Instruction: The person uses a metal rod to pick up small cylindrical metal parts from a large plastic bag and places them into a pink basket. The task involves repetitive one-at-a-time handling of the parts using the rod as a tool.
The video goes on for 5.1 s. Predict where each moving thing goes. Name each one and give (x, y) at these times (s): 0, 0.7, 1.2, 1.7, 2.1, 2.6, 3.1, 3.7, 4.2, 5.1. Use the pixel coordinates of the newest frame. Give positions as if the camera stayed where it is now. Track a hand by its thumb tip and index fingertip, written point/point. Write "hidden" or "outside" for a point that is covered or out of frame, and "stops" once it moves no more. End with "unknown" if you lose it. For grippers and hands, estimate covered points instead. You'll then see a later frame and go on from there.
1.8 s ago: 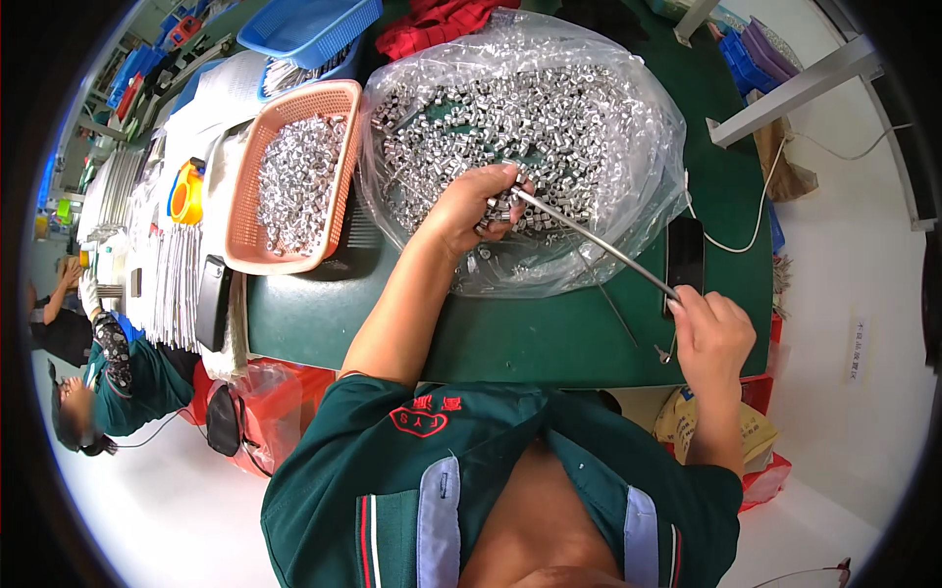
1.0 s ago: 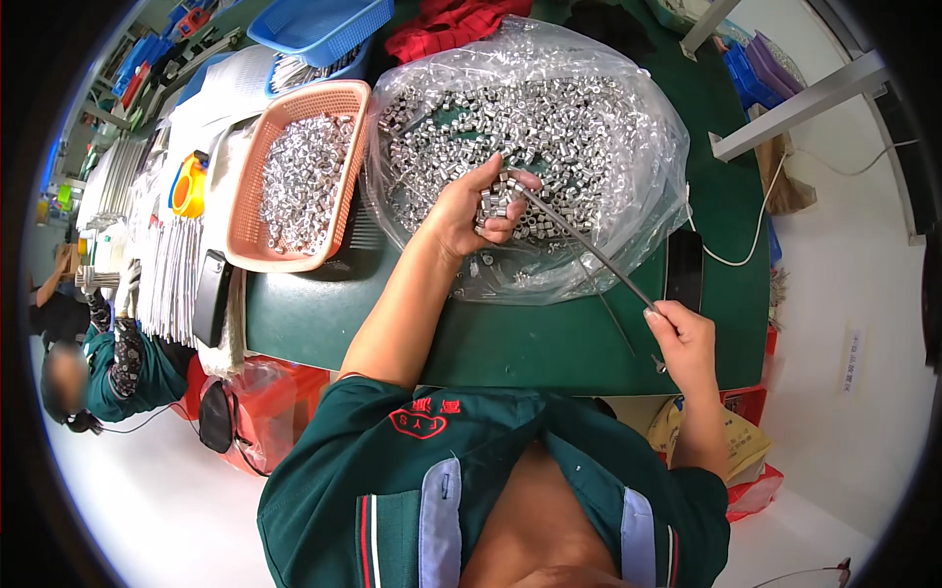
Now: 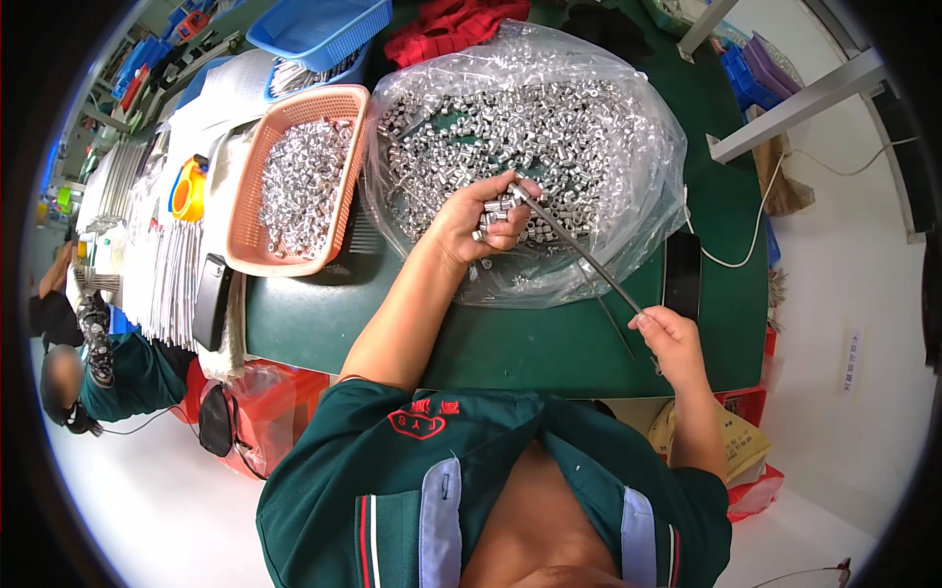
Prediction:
left hand: (506, 175)/(535, 192) (489, 162)/(514, 173) (495, 166)/(516, 176) (506, 179)/(526, 184) (498, 164)/(537, 179) (497, 175)/(526, 172) (504, 177)/(508, 182) (504, 173)/(521, 181) (505, 166)/(531, 191) (506, 179)/(530, 193)
right hand: (641, 320)/(636, 327) (633, 323)/(626, 330) (646, 320)/(645, 323) (645, 316)/(646, 313) (634, 317)/(631, 319) (644, 318)/(641, 320) (645, 316)/(646, 319) (650, 314)/(651, 317) (636, 312)/(638, 313) (655, 316)/(657, 315)

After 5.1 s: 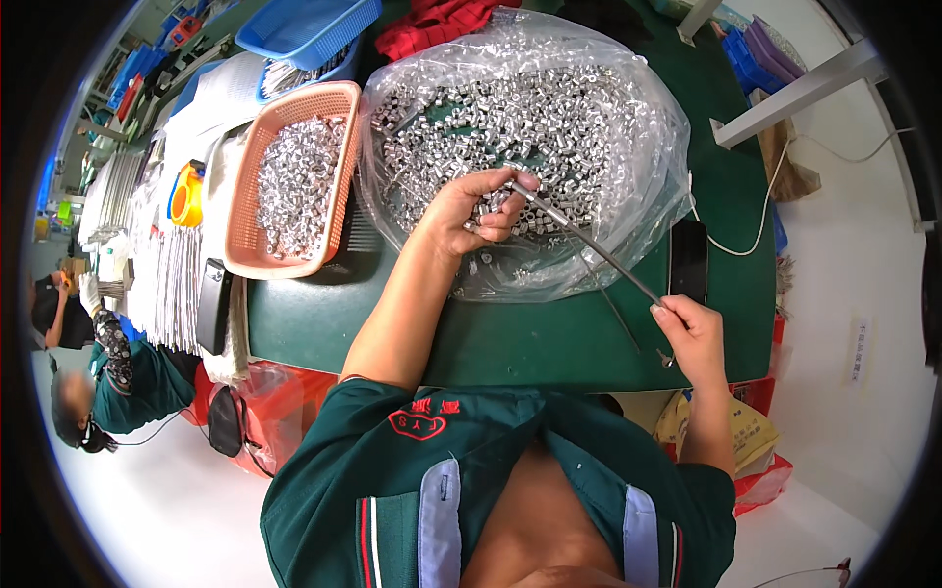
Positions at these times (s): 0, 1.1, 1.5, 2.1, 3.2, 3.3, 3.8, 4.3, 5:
left hand: (503, 171)/(528, 184) (514, 181)/(543, 196) (509, 181)/(541, 187) (507, 164)/(545, 190) (493, 158)/(518, 168) (492, 158)/(516, 169) (494, 160)/(516, 173) (504, 169)/(525, 191) (509, 167)/(533, 192)
right hand: (660, 308)/(663, 307) (689, 293)/(693, 287) (679, 294)/(683, 289) (655, 300)/(652, 306) (640, 314)/(639, 318) (642, 314)/(642, 317) (648, 313)/(650, 314) (652, 315)/(655, 314) (643, 313)/(644, 316)

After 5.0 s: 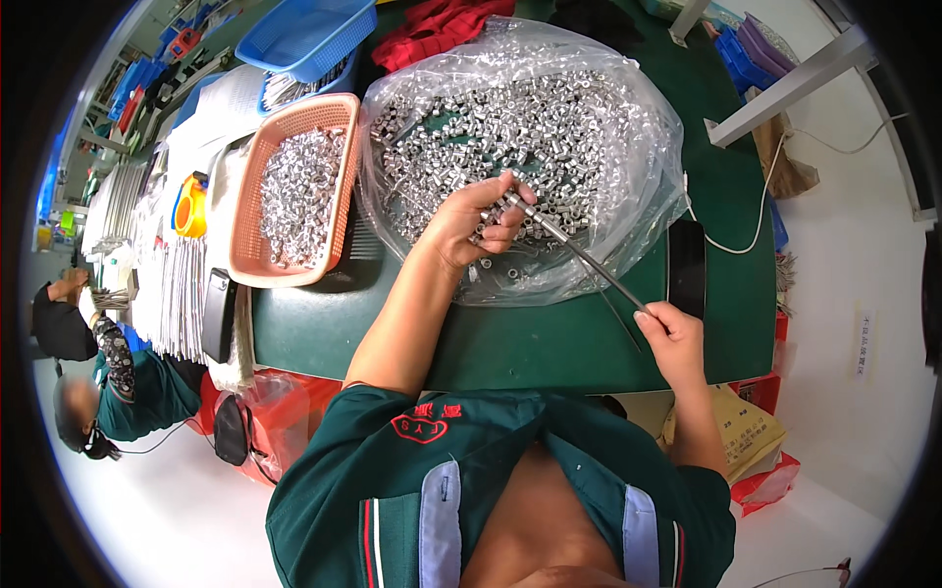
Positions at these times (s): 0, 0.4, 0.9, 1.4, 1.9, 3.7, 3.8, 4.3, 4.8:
long thin metal rod: (580, 253) (577, 248) (592, 252) (584, 240) (583, 247) (592, 248) (598, 248) (599, 245) (610, 245)
left hand: (504, 174)/(529, 197) (489, 170)/(520, 186) (505, 185)/(534, 203) (492, 175)/(523, 184) (493, 172)/(510, 185) (503, 180)/(522, 192) (509, 189)/(526, 204) (507, 185)/(535, 204) (524, 211)/(539, 224)
right hand: (642, 313)/(643, 317) (640, 316)/(640, 320) (662, 307)/(670, 307) (638, 310)/(639, 315) (650, 310)/(654, 316) (664, 309)/(668, 309) (678, 300)/(684, 297) (673, 293)/(678, 287) (704, 274)/(712, 266)

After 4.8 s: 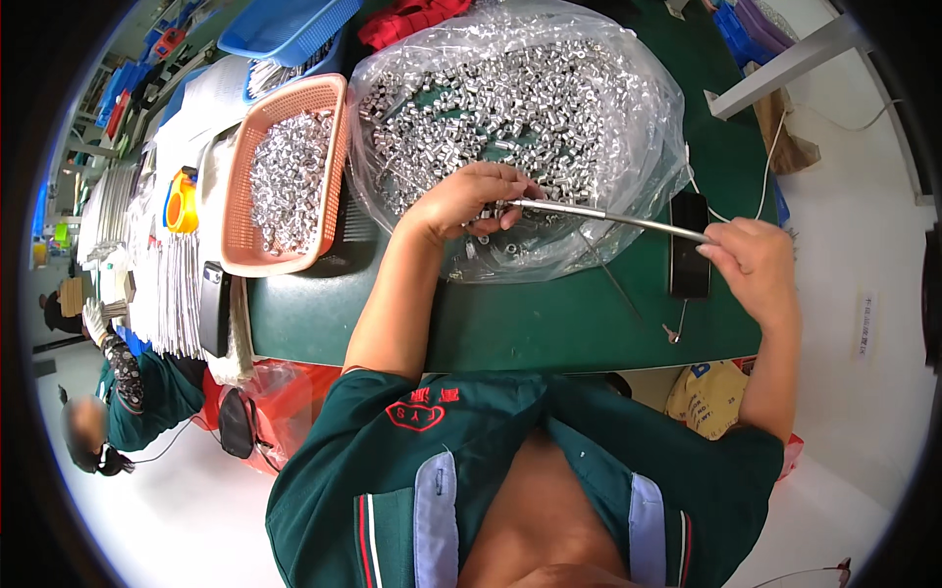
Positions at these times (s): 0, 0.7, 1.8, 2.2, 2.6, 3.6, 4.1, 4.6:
long thin metal rod: (612, 218) (582, 209) (557, 222) (552, 221) (565, 204) (562, 223) (563, 224) (575, 209)
handful of small cylindrical metal parts: (490, 212) (477, 183) (479, 182) (481, 180) (488, 181) (477, 185) (477, 188) (462, 157)
left hand: (522, 184)/(538, 197) (487, 143)/(519, 155) (480, 136)/(501, 143) (478, 134)/(498, 140) (482, 135)/(521, 145) (483, 140)/(523, 152) (487, 139)/(519, 164) (438, 126)/(473, 120)
right hand: (710, 248)/(718, 240) (650, 273)/(653, 275) (615, 304)/(607, 324) (607, 297)/(600, 313) (613, 292)/(603, 305) (621, 307)/(616, 315) stops

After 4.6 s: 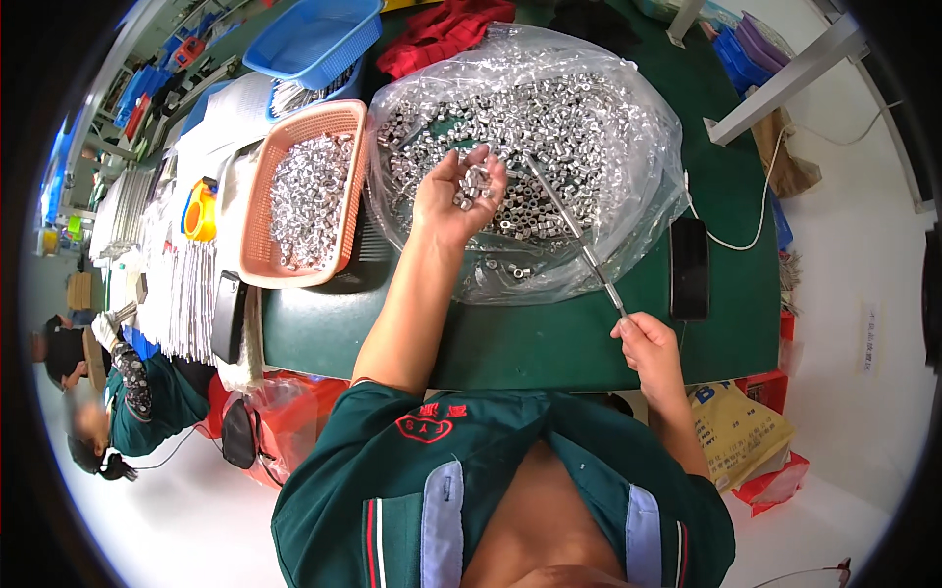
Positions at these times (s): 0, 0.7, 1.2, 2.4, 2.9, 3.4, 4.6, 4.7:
long thin metal rod: (578, 235) (564, 247) (565, 252) (565, 251) (562, 250) (569, 251) (576, 255) (576, 255)
handful of small cylindrical metal parts: (473, 185) (477, 207) (480, 213) (484, 208) (483, 207) (487, 212) stops
left hand: (451, 155)/(483, 150) (483, 170)/(509, 170) (495, 176)/(514, 175) (491, 171)/(498, 176) (487, 169)/(494, 171) (504, 176)/(516, 179) (502, 178)/(523, 182) (501, 178)/(522, 183)

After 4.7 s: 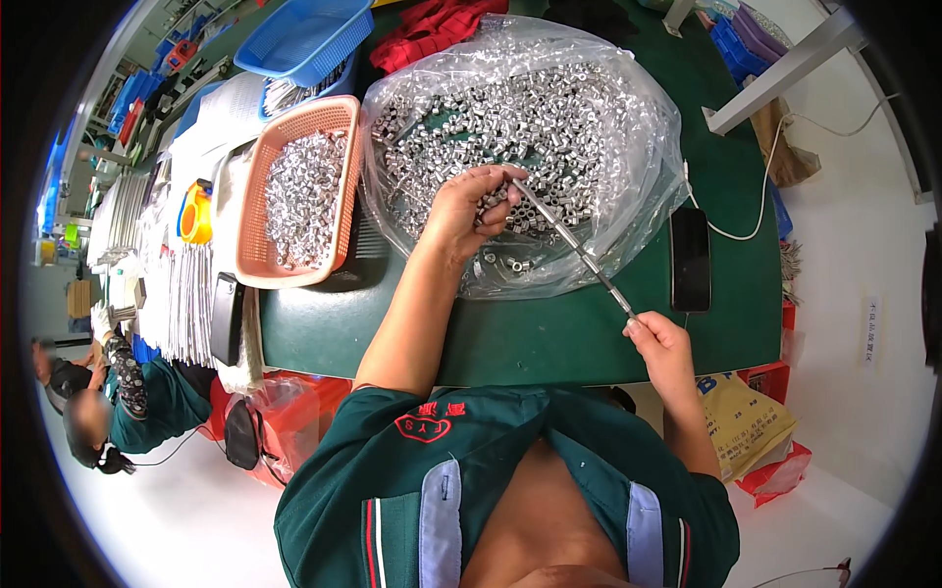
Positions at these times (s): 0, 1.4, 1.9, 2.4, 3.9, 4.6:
long thin metal rod: (575, 247) (568, 247) (572, 245) (583, 253) (557, 243) (575, 238)
handful of small cylindrical metal parts: (489, 204) (496, 216) (480, 204) (486, 217) (507, 226) (481, 197)
left hand: (498, 170)/(519, 175) (516, 172)/(520, 194) (490, 169)/(508, 176) (510, 186)/(518, 196) (525, 183)/(555, 208) (475, 170)/(500, 169)
right hand: (632, 326)/(629, 333) (620, 317)/(620, 324) (628, 327)/(624, 336) (650, 314)/(658, 312) (611, 324)/(607, 346) (623, 322)/(617, 340)

